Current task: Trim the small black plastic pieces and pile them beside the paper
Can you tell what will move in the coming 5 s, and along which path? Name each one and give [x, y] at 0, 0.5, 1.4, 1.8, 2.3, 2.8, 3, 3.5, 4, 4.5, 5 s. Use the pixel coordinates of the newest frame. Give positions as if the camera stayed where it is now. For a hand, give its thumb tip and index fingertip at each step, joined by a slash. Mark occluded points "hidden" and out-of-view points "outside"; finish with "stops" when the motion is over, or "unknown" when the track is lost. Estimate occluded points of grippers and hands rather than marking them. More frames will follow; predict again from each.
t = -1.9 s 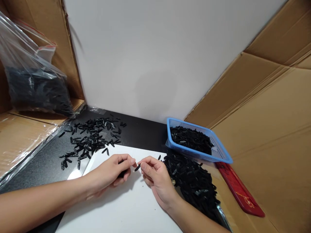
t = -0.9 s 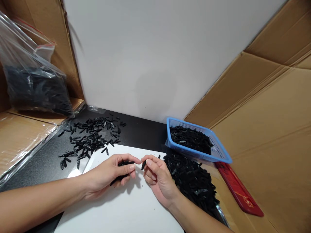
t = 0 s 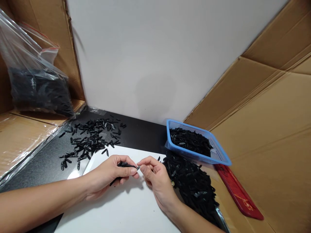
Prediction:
small black plastic piece: hidden hidden hidden [137, 169] [140, 166] [143, 168] [145, 166] [142, 169] [143, 166] hidden hidden
left hand: [140, 170]/[137, 171] [136, 159]/[137, 172] [139, 166]/[141, 168] [137, 158]/[139, 176] [138, 160]/[136, 168] [139, 170]/[138, 167] [139, 168]/[137, 170] [138, 165]/[139, 167] [137, 161]/[138, 160] [139, 164]/[135, 168] [136, 163]/[133, 166]
right hand: [139, 164]/[139, 166] [140, 164]/[138, 167] [141, 163]/[142, 166] [138, 167]/[138, 166] [143, 165]/[141, 163] [145, 164]/[144, 165] [145, 163]/[146, 166] [144, 166]/[143, 167] [144, 161]/[142, 163] [134, 169]/[138, 173] [140, 163]/[140, 167]

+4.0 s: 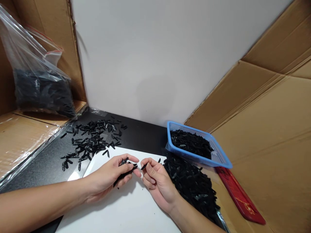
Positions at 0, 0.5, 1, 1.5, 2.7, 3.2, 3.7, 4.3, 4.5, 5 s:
small black plastic piece: hidden hidden hidden hidden hidden [136, 171] [137, 171] [141, 175] [142, 173] hidden
left hand: [139, 162]/[139, 161] [141, 165]/[136, 170] [138, 164]/[135, 167] [139, 164]/[136, 168] [136, 167]/[140, 158] [136, 160]/[140, 165] [139, 161]/[135, 169] [142, 168]/[139, 176] [141, 167]/[139, 176] [137, 164]/[135, 166]
right hand: [145, 162]/[143, 165] [135, 170]/[139, 175] [142, 164]/[141, 168] [146, 161]/[146, 167] [147, 160]/[145, 170] [140, 166]/[142, 171] [141, 166]/[143, 172] [142, 166]/[145, 174] [143, 165]/[144, 173] [168, 166]/[169, 172]

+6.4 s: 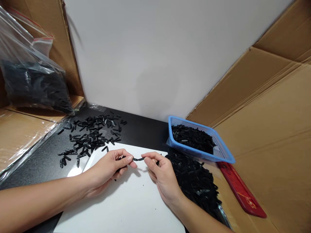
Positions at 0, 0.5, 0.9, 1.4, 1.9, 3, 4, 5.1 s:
handful of small black plastic pieces: [120, 165] [121, 167] [121, 170] [121, 168] [122, 170] [125, 169] [124, 169] [120, 174]
left hand: [136, 154]/[134, 164] [138, 158]/[133, 166] [134, 156]/[139, 160] [138, 156]/[136, 162] [138, 163]/[139, 158] [141, 166]/[139, 159] [141, 160]/[137, 168] [134, 156]/[137, 165]
right hand: [146, 156]/[144, 157] [138, 163]/[141, 165] [144, 159]/[145, 161] [145, 162]/[146, 161] [141, 160]/[144, 167] [147, 154]/[146, 165] [145, 163]/[143, 161] [138, 166]/[142, 166]

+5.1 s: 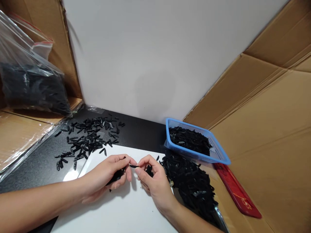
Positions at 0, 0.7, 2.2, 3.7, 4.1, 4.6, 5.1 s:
handful of small black plastic pieces: [117, 175] [120, 172] [120, 172] [119, 172] [118, 168] [119, 171] [118, 174]
small bunch of black plastic pieces: [149, 171] [149, 172] [151, 175] [154, 170] [150, 177] [153, 168] [156, 161]
left hand: [131, 158]/[134, 167] [139, 161]/[132, 173] [137, 166]/[132, 172] [138, 169]/[133, 176] [136, 169]/[131, 175] [136, 172]/[130, 180] [138, 167]/[133, 176]
right hand: [136, 168]/[139, 168] [135, 170]/[138, 166] [142, 163]/[141, 161] [138, 165]/[138, 165] [139, 169]/[133, 167] [139, 170]/[132, 176] [146, 156]/[142, 160]

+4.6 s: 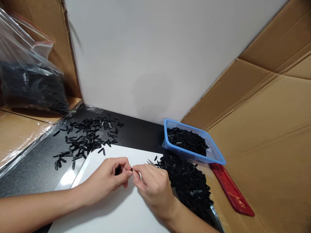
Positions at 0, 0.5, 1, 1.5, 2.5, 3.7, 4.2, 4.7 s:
handful of small black plastic pieces: [118, 171] [117, 173] [118, 176] [119, 176] [116, 179] [117, 185] [117, 179] [117, 180]
small black plastic piece: [132, 170] [134, 165] [136, 166] [139, 162] hidden hidden hidden hidden
small bunch of black plastic pieces: [152, 168] [154, 162] [151, 166] [153, 163] [150, 166] [149, 170] [151, 166] [152, 175]
left hand: [135, 172]/[129, 179] [137, 166]/[132, 175] [138, 164]/[136, 180] [138, 165]/[135, 177] [135, 162]/[133, 172] [136, 169]/[133, 175] [132, 161]/[136, 172] [136, 165]/[131, 173]
right hand: [138, 170]/[131, 176] [144, 156]/[141, 160] [137, 162]/[132, 163] [142, 157]/[138, 159] [136, 162]/[133, 163] [132, 167]/[131, 167] [139, 161]/[136, 162] [141, 162]/[137, 160]

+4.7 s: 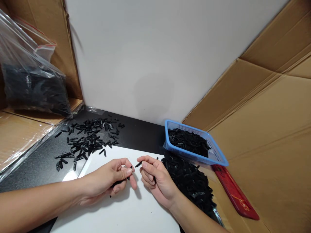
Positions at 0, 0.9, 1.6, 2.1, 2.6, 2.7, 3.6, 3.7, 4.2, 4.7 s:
small bunch of black plastic pieces: [153, 176] [152, 177] [150, 170] [152, 177] [143, 176] [143, 176] [152, 170] [151, 170] [151, 169] [153, 172]
left hand: [137, 166]/[132, 174] [137, 168]/[131, 176] [135, 169]/[132, 177] [134, 159]/[133, 173] [132, 156]/[129, 172] [133, 156]/[129, 172] [134, 159]/[132, 174] [135, 160]/[132, 175] [137, 164]/[132, 175] [136, 162]/[135, 164]
right hand: [142, 162]/[138, 161] [142, 163]/[141, 164] [138, 163]/[138, 168] [141, 161]/[139, 163] [125, 178]/[129, 173] [125, 177]/[130, 174] [137, 163]/[140, 170] [136, 164]/[139, 170] [138, 163]/[137, 165] [148, 153]/[148, 167]

